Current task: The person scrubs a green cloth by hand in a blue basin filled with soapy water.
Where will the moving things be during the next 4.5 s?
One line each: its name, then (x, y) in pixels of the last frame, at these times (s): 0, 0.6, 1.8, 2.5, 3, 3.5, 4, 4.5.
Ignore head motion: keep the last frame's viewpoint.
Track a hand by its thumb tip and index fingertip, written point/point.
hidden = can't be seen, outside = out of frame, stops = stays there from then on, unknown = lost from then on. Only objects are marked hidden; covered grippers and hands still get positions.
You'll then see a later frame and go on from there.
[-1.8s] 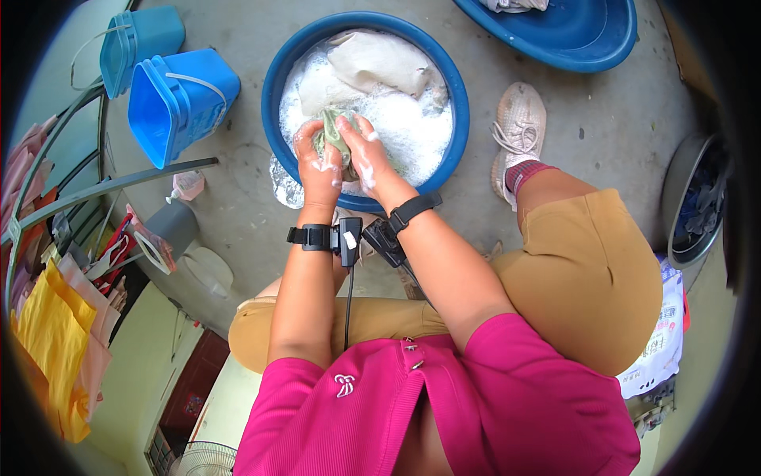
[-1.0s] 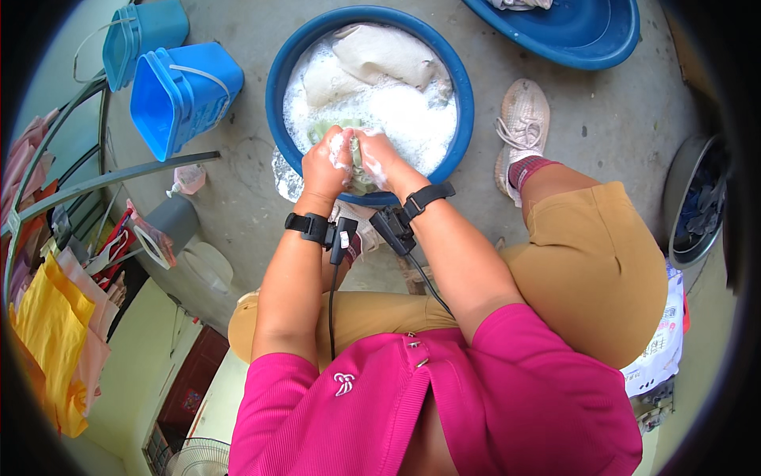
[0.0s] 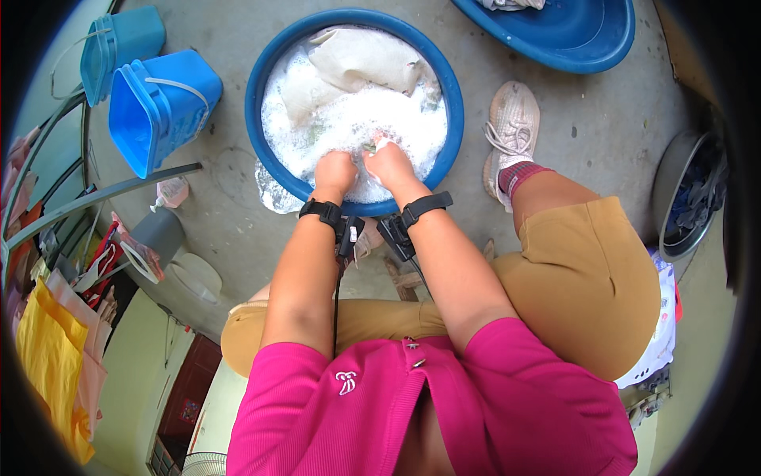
green cloth: (357, 149) (334, 146) (311, 172) (319, 137) (307, 142) (294, 156) (322, 155) (301, 149)
left hand: (346, 167)/(345, 165) (338, 157)/(331, 128) (278, 177)/(264, 171) (319, 172)/(297, 128) (287, 144)/(281, 119) (330, 148)/(327, 141) (299, 135)/(304, 135) (259, 142)/(273, 125)
right hand: (360, 152)/(373, 139) (335, 116)/(328, 122) (326, 129)/(355, 129) (327, 154)/(330, 134) (311, 121)/(316, 102) (339, 106)/(325, 130) (333, 115)/(326, 131) (310, 160)/(323, 103)

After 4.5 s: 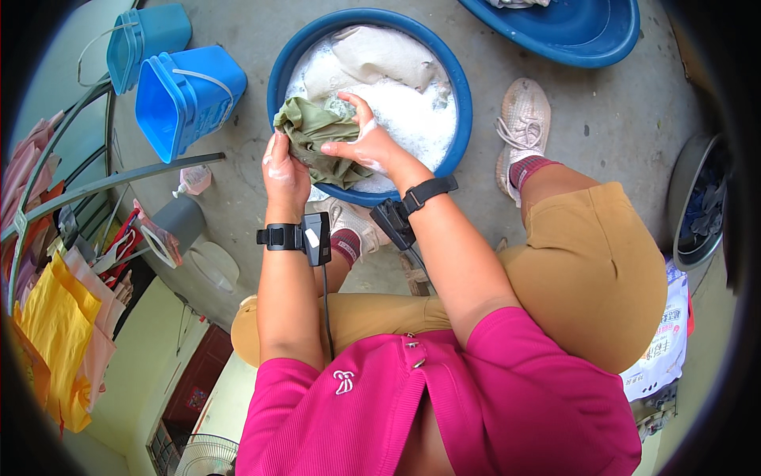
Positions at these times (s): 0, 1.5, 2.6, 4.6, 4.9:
green cloth: (319, 138) (321, 138) (328, 144) (345, 132) (306, 146)
left hand: (279, 130)/(293, 115) (365, 146)/(357, 144) (370, 152)/(341, 127) (318, 120)/(326, 122) (242, 138)/(249, 129)
right hand: (326, 148)/(340, 97) (362, 96)/(358, 107) (354, 113)/(337, 131) (331, 134)/(334, 125) (337, 130)/(349, 114)

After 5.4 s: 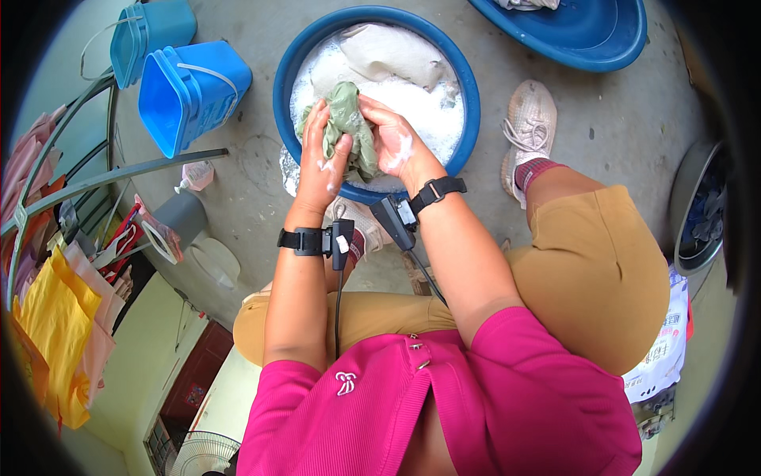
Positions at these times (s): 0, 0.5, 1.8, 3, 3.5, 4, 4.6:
green cloth: (348, 126) (340, 130) (349, 127) (340, 120) (340, 139) (271, 158) (343, 102)
left hand: (346, 141)/(330, 112) (357, 135)/(342, 126) (331, 135)/(335, 137) (366, 140)/(357, 145) (315, 145)/(320, 133) (199, 176)/(218, 143) (341, 150)/(333, 125)
right hand: (363, 93)/(342, 97) (352, 108)/(345, 113) (356, 111)/(347, 109) (367, 103)/(354, 114) (331, 116)/(319, 126) (327, 163)/(326, 117) (361, 104)/(351, 105)

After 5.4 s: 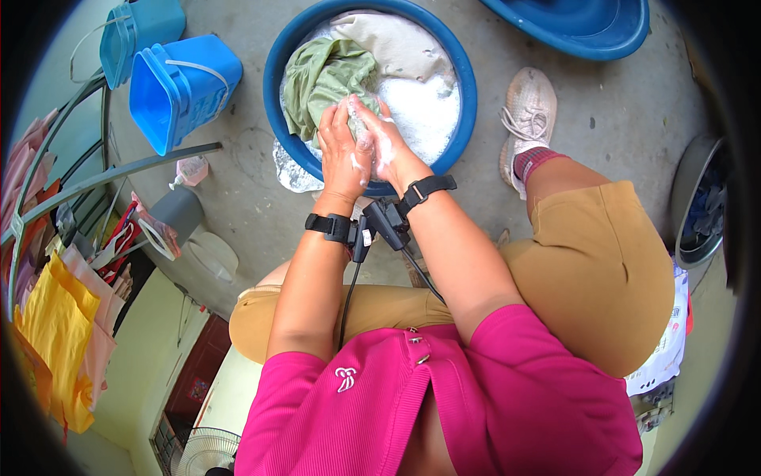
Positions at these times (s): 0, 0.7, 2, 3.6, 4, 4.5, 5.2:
green cloth: (331, 83) (340, 95) (351, 101) (355, 109) (359, 104) (352, 98) (359, 93)
left hand: (376, 133)/(349, 99) (345, 110)/(348, 111) (369, 144)/(353, 121) (329, 145)/(323, 124) (350, 147)/(336, 129) (264, 145)/(268, 134) (360, 145)/(344, 122)
right hand: (359, 98)/(366, 98) (356, 116)/(355, 119) (363, 113)/(358, 123) (379, 93)/(379, 79) (392, 79)/(378, 79) (423, 69)/(396, 79) (354, 101)/(341, 118)

